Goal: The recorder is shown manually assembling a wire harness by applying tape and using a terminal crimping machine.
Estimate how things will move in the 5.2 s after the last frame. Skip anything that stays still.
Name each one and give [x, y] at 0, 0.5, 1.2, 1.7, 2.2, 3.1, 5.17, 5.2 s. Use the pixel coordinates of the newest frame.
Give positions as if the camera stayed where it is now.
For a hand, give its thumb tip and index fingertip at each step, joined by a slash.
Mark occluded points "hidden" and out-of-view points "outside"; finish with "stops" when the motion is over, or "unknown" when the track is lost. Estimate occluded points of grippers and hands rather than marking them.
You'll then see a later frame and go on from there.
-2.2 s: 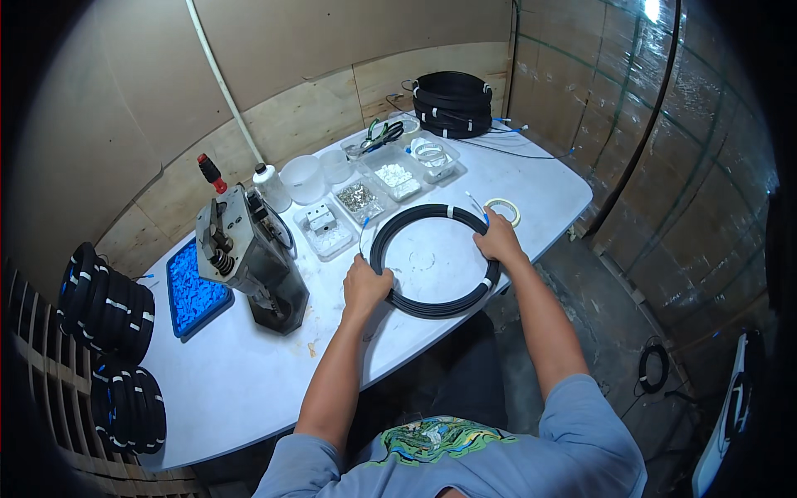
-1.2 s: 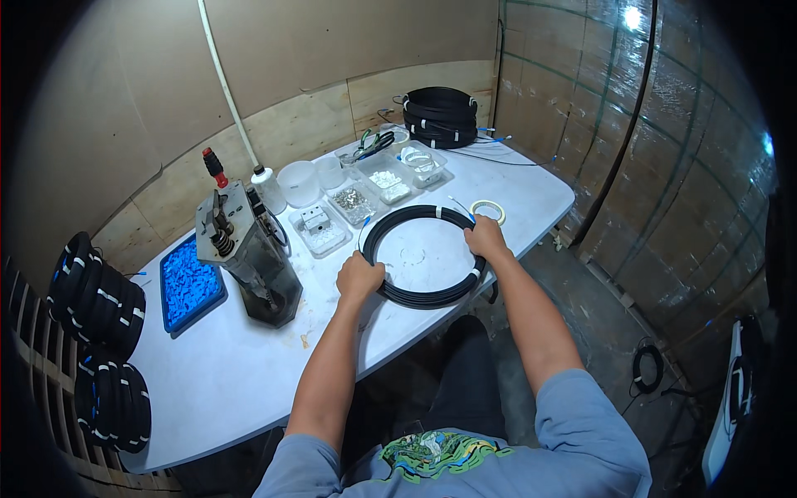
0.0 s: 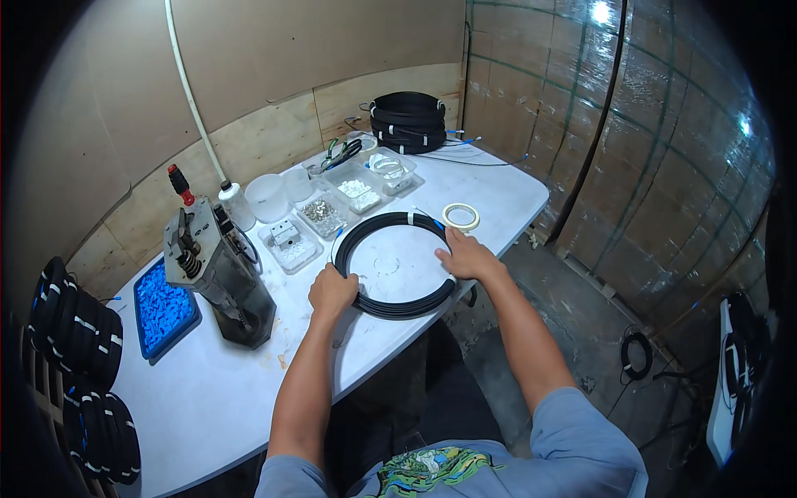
black cable coil with white tape bands and blue-tipped ends: [396, 264] [398, 263] [399, 251] [395, 218] [423, 199] [409, 234] [405, 267] [406, 266]
left hand: [352, 278]/[335, 274] [353, 275]/[336, 274] [326, 250]/[303, 244] [289, 215]/[251, 200] [400, 174]/[384, 158] [353, 208]/[348, 206] [356, 244]/[344, 239] [358, 243]/[346, 238]
right hand: [441, 248]/[451, 227] [444, 250]/[449, 237] [422, 266]/[445, 267] [425, 177]/[439, 202] [439, 115]/[472, 163] [449, 189]/[449, 177] [417, 223]/[429, 217] [414, 221]/[424, 215]

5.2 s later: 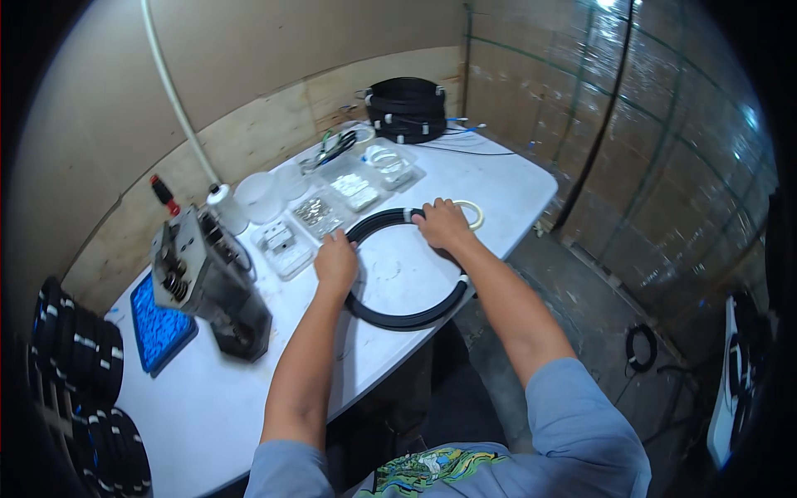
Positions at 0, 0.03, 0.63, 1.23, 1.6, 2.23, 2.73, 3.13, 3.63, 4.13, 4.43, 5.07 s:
black cable coil with white tape bands and blue-tipped ends: [402, 268] [403, 267] [400, 268] [401, 266] [402, 268] [403, 265] [405, 246] [401, 249] [401, 250] [399, 264] [393, 272] [388, 275]
left hand: [350, 246]/[337, 241] [352, 245]/[339, 240] [351, 246]/[338, 242] [345, 242]/[333, 241] [334, 249]/[330, 248] [319, 299]/[320, 294] [338, 294]/[339, 293] [333, 294]/[336, 299] [331, 296]/[327, 294] [280, 329]/[276, 327] [258, 344]/[254, 341] [247, 346]/[246, 344]
right hand: [413, 221]/[426, 214] [410, 219]/[421, 212] [383, 225]/[379, 214] [447, 241]/[451, 230] [388, 212]/[399, 213] [335, 307]/[325, 279] [352, 277]/[347, 249] [363, 298]/[365, 274] [365, 292]/[351, 260] [296, 321]/[291, 316] [277, 334]/[274, 329] [265, 339]/[260, 333]

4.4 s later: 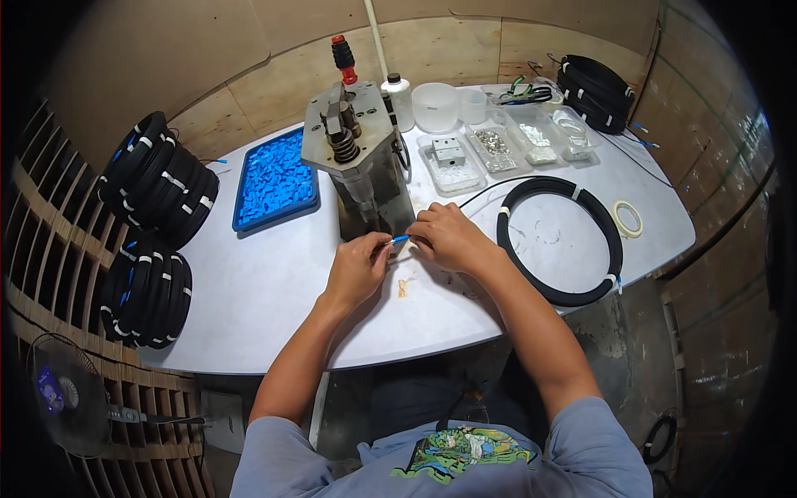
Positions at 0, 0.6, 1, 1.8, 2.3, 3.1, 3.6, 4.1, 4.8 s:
left hand: [391, 247]/[387, 242] [376, 243]/[374, 240] [365, 237]/[366, 232] stops
right hand: [415, 245]/[412, 239] [399, 244]/[397, 236] [411, 232]/[407, 223] [417, 237]/[398, 222] stops

